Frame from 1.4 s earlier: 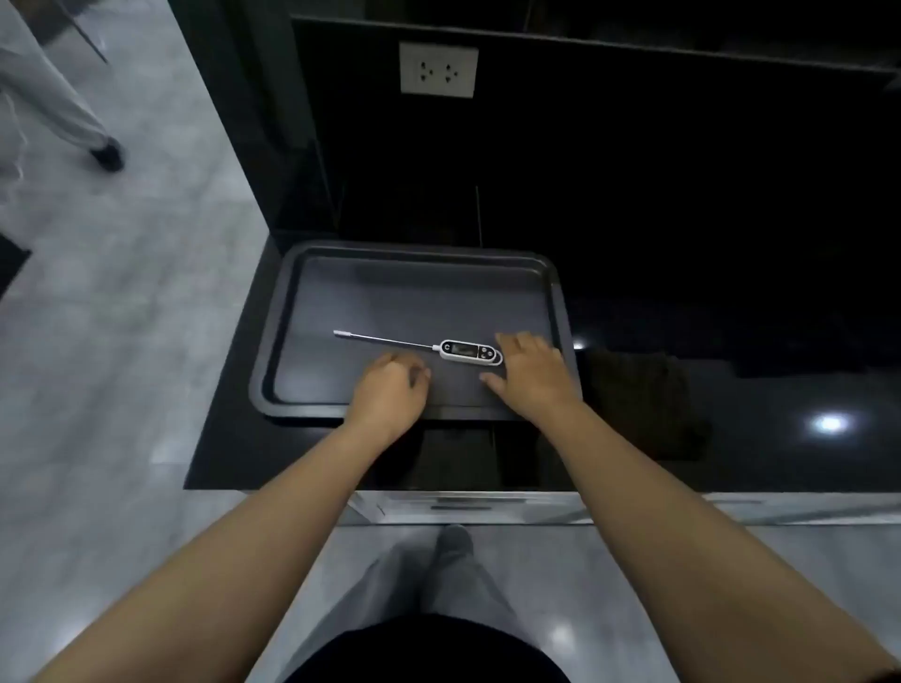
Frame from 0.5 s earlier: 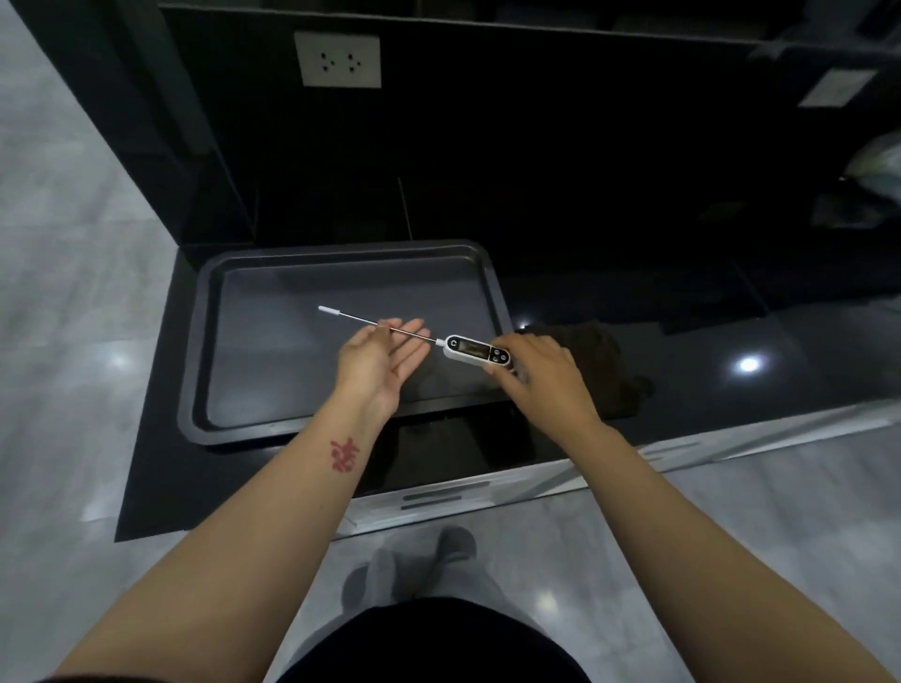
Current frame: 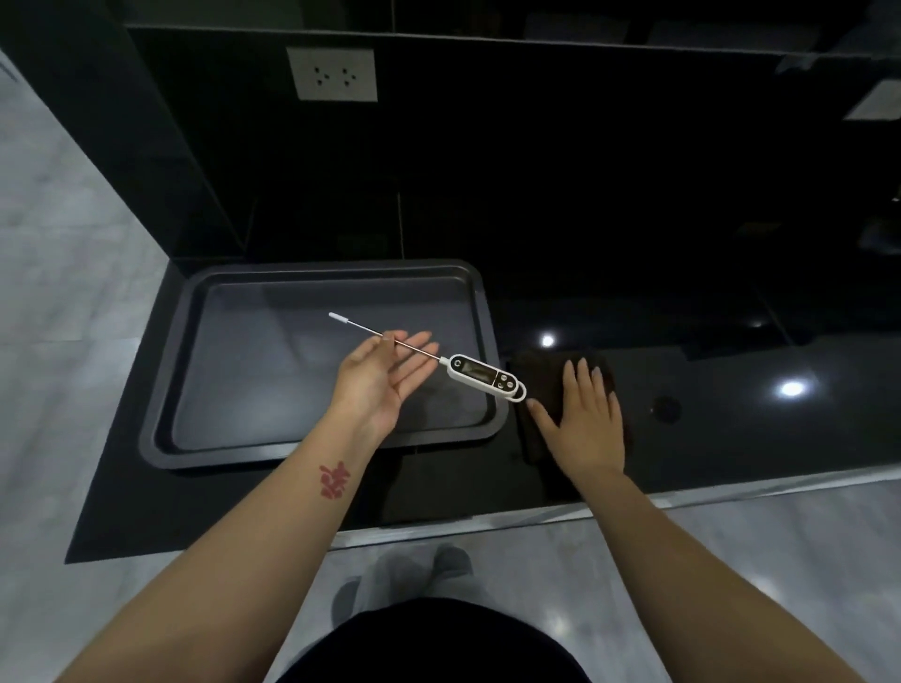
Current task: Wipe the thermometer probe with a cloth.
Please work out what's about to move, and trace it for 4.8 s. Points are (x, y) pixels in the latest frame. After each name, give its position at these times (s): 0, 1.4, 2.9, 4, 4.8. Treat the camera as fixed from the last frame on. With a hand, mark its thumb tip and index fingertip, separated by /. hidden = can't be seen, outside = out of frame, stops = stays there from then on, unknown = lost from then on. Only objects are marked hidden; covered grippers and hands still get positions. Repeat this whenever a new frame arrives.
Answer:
white digital probe thermometer: (456, 365) (399, 336) (388, 345) (404, 355) (398, 336)
dark brown cloth: (560, 394) (430, 357) (427, 373) (405, 396) (416, 380)
left hand: (391, 337)/(406, 338) (341, 303)/(358, 302) (325, 300)/(335, 308) (369, 281)/(373, 298) (359, 267)/(359, 283)
right hand: (536, 398)/(573, 361) (419, 341)/(438, 328) (431, 331)/(428, 341) (409, 333)/(403, 343) (422, 321)/(416, 326)

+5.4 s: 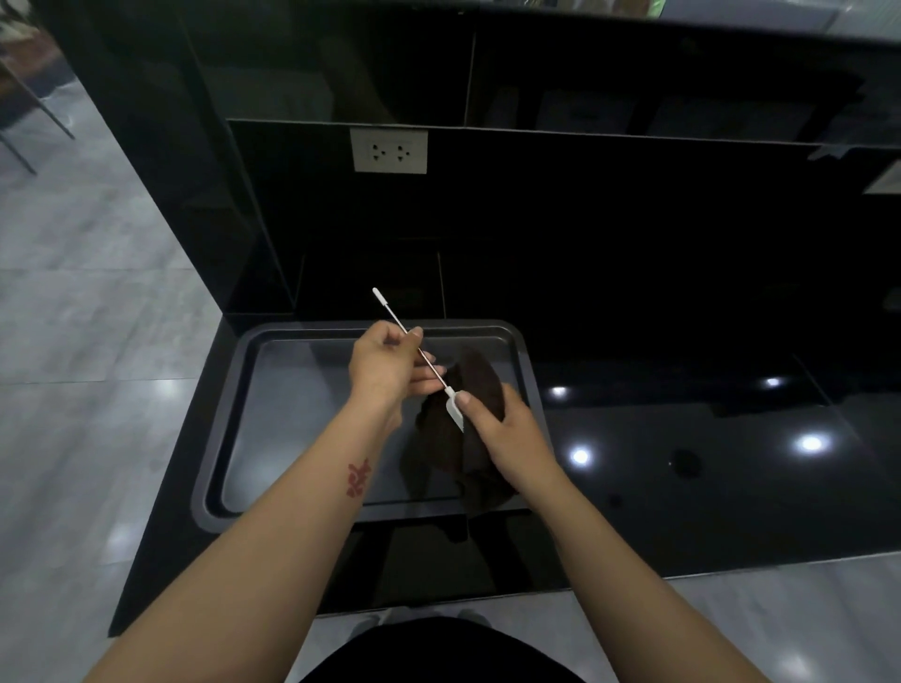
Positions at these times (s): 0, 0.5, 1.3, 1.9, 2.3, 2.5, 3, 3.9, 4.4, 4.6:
white digital probe thermometer: (453, 400) (461, 387) (461, 386) (459, 383) (451, 366) (464, 359) (439, 318) (481, 405) stops
dark brown cloth: (472, 437) (474, 449) (467, 431) (469, 428) (479, 427) (486, 417) (505, 399) (526, 343) (533, 347) (545, 326)
left hand: (416, 329)/(416, 339) (426, 325)/(440, 329) (431, 322)/(432, 333) (431, 316)/(427, 327) (420, 303)/(421, 313) (475, 330)/(462, 350) (446, 317)/(441, 338) (487, 416)/(488, 422) stops
right hand: (462, 391)/(466, 390) (480, 390)/(469, 398) (471, 368)/(461, 378) (475, 371)/(464, 378) (480, 387)/(473, 384) (494, 377)/(489, 371) (503, 426)/(496, 386) (488, 359)/(488, 344) (490, 362)/(494, 352) (498, 341)/(503, 332)

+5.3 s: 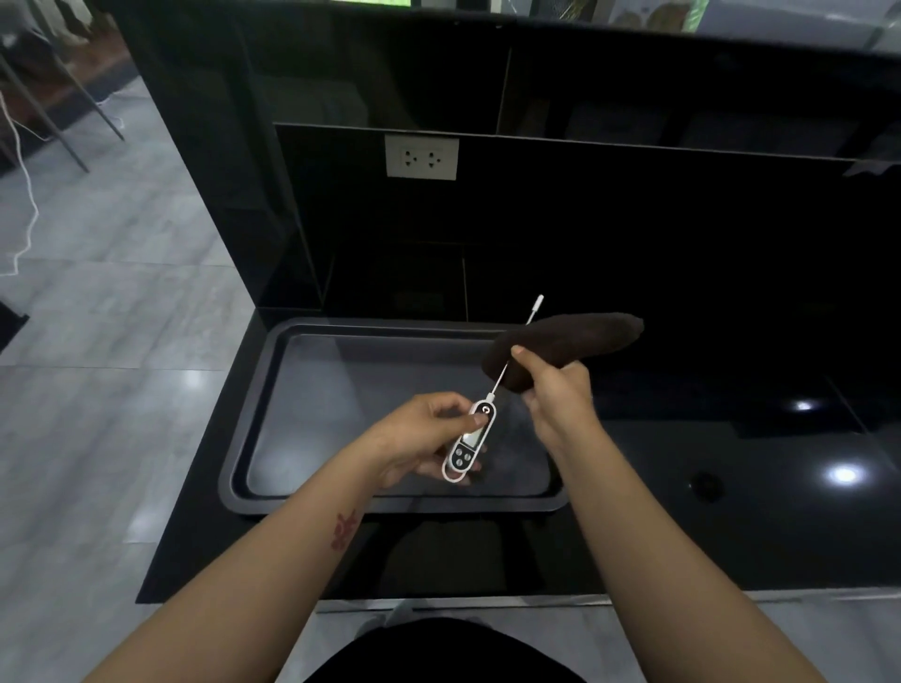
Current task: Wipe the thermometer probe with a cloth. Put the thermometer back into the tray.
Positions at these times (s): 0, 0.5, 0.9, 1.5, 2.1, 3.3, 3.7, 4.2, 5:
white digital probe thermometer: (484, 408) (477, 410) (445, 406) (434, 423) (451, 409) (483, 388) (488, 393) (481, 373) (514, 392)
dark brown cloth: (560, 341) (572, 332) (582, 339) (552, 309) (575, 319) (545, 336) (554, 334) (566, 351) (603, 428)
left hand: (486, 419)/(485, 424) (474, 428)/(476, 428) (442, 422)/(448, 422) (431, 437)/(435, 437) (447, 423)/(449, 423) (485, 404)/(484, 409) (488, 409)/(486, 414) (492, 394)/(485, 389) (526, 412)/(517, 406)
right hand: (511, 354)/(519, 348) (520, 341)/(527, 333) (564, 329)/(551, 332) (526, 345)/(526, 331) (536, 329)/(540, 329) (501, 343)/(510, 344) (507, 343)/(517, 343) (531, 358)/(539, 360) (601, 431)/(608, 398)

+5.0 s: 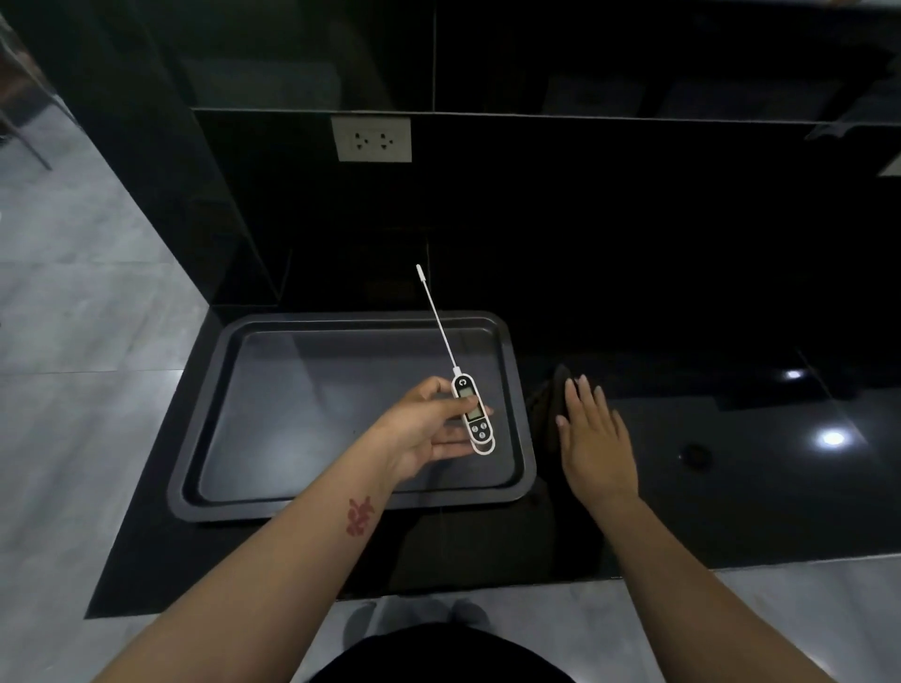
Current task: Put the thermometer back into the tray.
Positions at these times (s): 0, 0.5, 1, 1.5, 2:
white digital probe thermometer: (463, 383) (468, 402) (433, 405) (420, 432) (420, 432)
dark brown cloth: (555, 415) (563, 435) stops
left hand: (479, 402)/(471, 397) (488, 418)/(476, 413) (421, 417)/(415, 416) (408, 458)/(391, 410) (421, 464)/(400, 412)
right hand: (564, 416)/(572, 381) (553, 395)/(559, 359) (461, 431)/(462, 408) (451, 439)/(444, 410) (454, 443)/(450, 408)

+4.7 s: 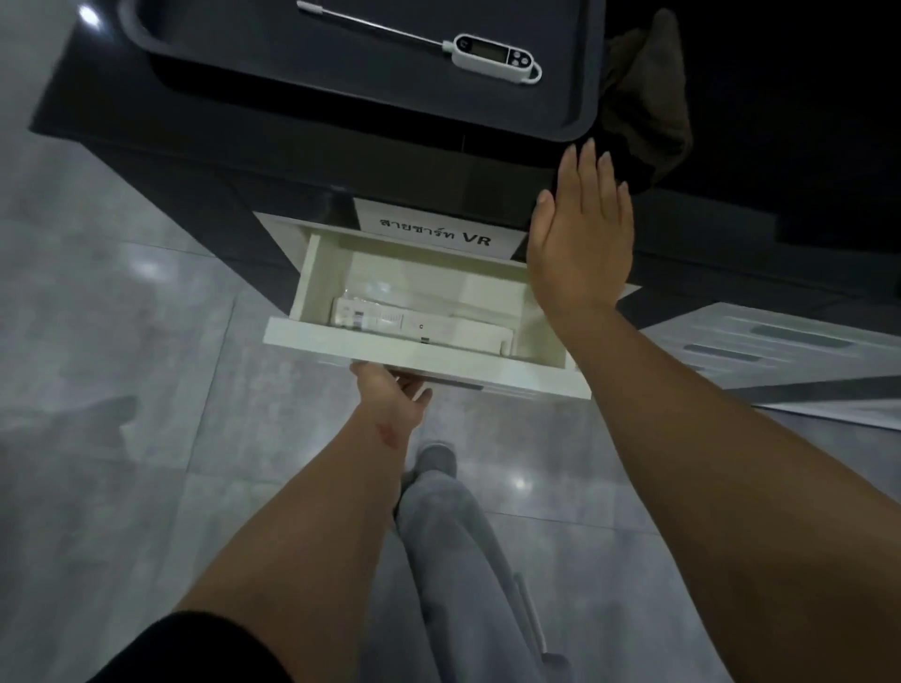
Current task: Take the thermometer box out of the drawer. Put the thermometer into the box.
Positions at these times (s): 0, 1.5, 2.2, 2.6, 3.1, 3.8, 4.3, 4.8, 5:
white digital probe thermometer: (462, 49) (462, 49) (462, 49) (462, 49) (462, 49) (460, 38) outside outside outside
white cardboard backing card of the thermometer box: (422, 328) (427, 325) (336, 182) outside outside hidden hidden hidden hidden
clear plastic shell of the thermometer box: (420, 307) (429, 312) (429, 220) (428, 103) (398, 90) (400, 50) (382, 51) (358, 7) (357, 10)
left hand: (368, 355)/(407, 354) (417, 323)/(424, 306) (410, 197)/(418, 167) outside/(466, 21) (369, 10)/(415, 53) outside/(402, 6) outside/(380, 8) outside outside
right hand: (554, 191)/(579, 147) (553, 202)/(578, 161) (429, 203)/(490, 227) (477, 31)/(526, 100) outside/(575, 4) (493, 55)/(501, 23) outside outside outside

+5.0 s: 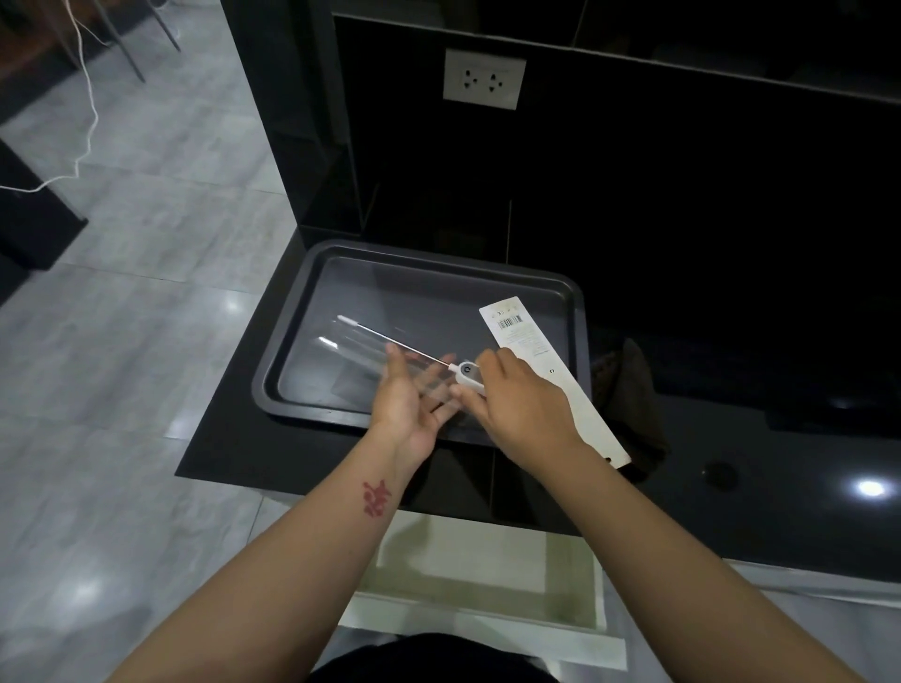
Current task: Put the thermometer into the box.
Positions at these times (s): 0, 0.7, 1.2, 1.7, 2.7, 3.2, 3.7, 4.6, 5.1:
white digital probe thermometer: (465, 372) (460, 387) (452, 386) (428, 369) (408, 356) (424, 361) (404, 355) (423, 364) (388, 350)
white cardboard backing card of the thermometer box: (553, 375) (553, 375) (532, 360) (544, 367) (602, 430) (594, 431) (558, 437) (579, 403) (534, 360)
clear plastic shell of the thermometer box: (420, 383) (426, 383) (424, 379) (406, 361) (381, 349) (390, 354) (397, 352) (415, 358) (381, 346)
left hand: (401, 342)/(427, 350) (437, 360)/(436, 361) (448, 369)/(456, 371) (418, 342)/(431, 348) (397, 333)/(408, 337) (407, 339)/(425, 351) (446, 353)/(464, 360) (368, 338)/(404, 351) (331, 329)/(365, 335)
right hand: (458, 387)/(481, 372) (474, 382)/(488, 353) (506, 349)/(522, 336) (540, 358)/(552, 340) (519, 378)/(564, 392) (510, 367)/(551, 382) (485, 375)/(500, 385) (473, 362)/(518, 378) (616, 341)/(652, 340)

